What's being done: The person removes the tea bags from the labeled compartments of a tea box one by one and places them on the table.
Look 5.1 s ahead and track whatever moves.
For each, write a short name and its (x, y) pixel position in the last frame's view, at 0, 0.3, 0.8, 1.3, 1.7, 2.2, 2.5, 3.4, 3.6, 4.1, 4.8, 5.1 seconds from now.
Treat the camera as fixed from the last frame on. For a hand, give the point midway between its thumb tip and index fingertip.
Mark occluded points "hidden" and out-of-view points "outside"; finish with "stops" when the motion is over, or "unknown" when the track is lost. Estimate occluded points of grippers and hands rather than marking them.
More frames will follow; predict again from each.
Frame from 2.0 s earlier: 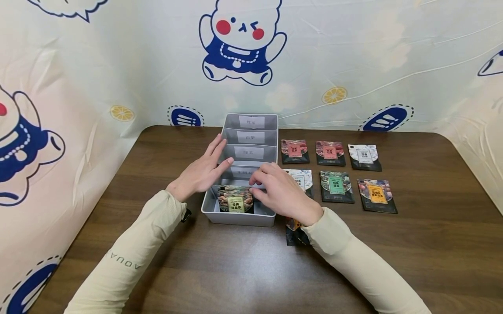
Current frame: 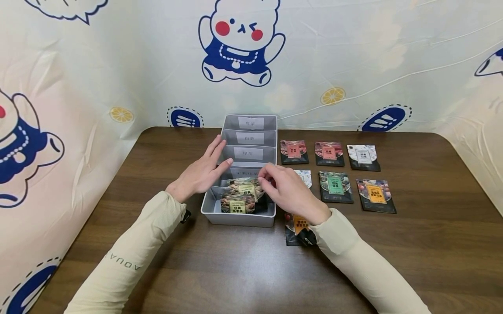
black tea bag with pale yellow-green label: (247, 189) (251, 190) (254, 189) (256, 184) (260, 177) (265, 178) (268, 180) (281, 184) (284, 185) (292, 187) (310, 192) (317, 195)
right hand: (251, 181) (255, 179) (259, 175) (264, 169) (270, 164) (274, 165) (276, 166) (289, 170) (291, 171) (298, 172) (316, 177) (323, 179)

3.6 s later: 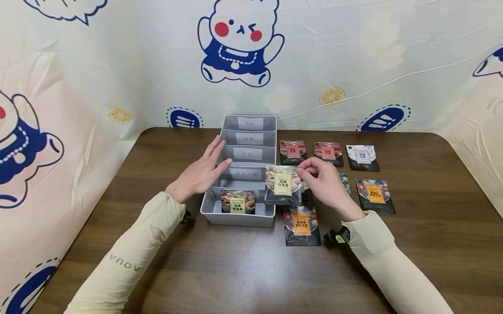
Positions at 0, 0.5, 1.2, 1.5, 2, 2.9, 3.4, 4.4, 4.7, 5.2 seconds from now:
black tea bag with pale yellow-green label: (283, 185) (292, 187) (309, 192) (317, 194) (326, 200) (343, 215) (344, 224) stops
right hand: (290, 171) (297, 172) (315, 177) (322, 179) (331, 185) (346, 199) (347, 209) (348, 214) stops

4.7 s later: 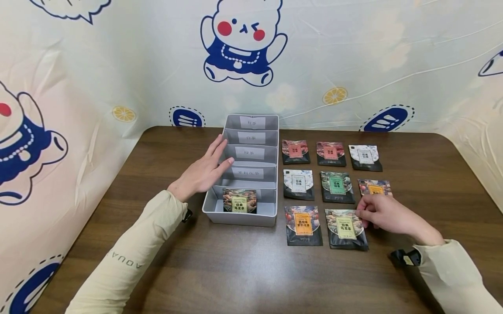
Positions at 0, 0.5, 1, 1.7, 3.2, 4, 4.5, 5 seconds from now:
right hand: (351, 215) (351, 214) (352, 209) (350, 201) (261, 196) (249, 199) (246, 199) (240, 197)

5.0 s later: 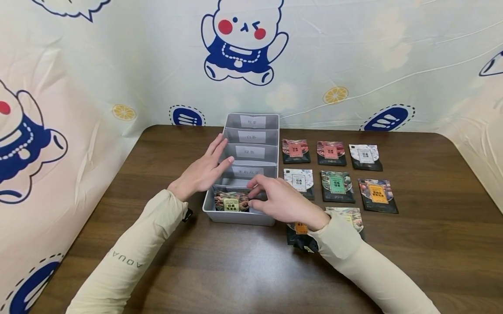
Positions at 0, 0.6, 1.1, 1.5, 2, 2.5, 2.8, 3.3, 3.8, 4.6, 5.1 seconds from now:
black tea bag with pale yellow-green label: (232, 203) (230, 206) (230, 207) (229, 206) (229, 206) (233, 205) (239, 204) (244, 201) (246, 197) (248, 186) (256, 183)
right hand: (240, 196) (236, 205) (232, 204) (231, 204) (232, 203) (237, 199) (241, 195) (245, 191) (247, 185) (253, 172) (261, 167)

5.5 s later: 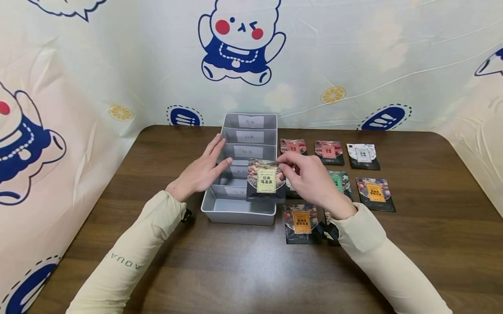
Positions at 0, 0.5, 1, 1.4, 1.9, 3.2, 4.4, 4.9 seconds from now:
black tea bag with pale yellow-green label: (266, 181) (282, 182) (294, 184) (301, 185) (314, 184) (354, 194) (387, 225) (392, 236)
right hand: (270, 166) (284, 165) (295, 167) (302, 167) (315, 167) (359, 178) (386, 208) (392, 222)

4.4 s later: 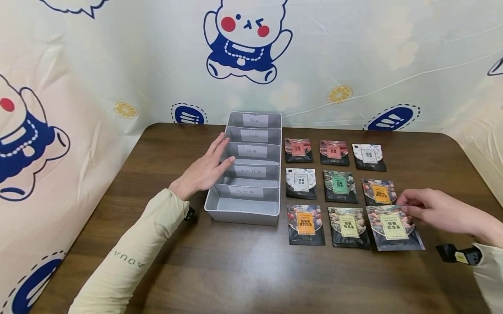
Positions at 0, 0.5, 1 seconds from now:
black tea bag with pale yellow-green label: (394, 228) (399, 239) (399, 243)
right hand: (393, 210) (399, 224) (400, 229)

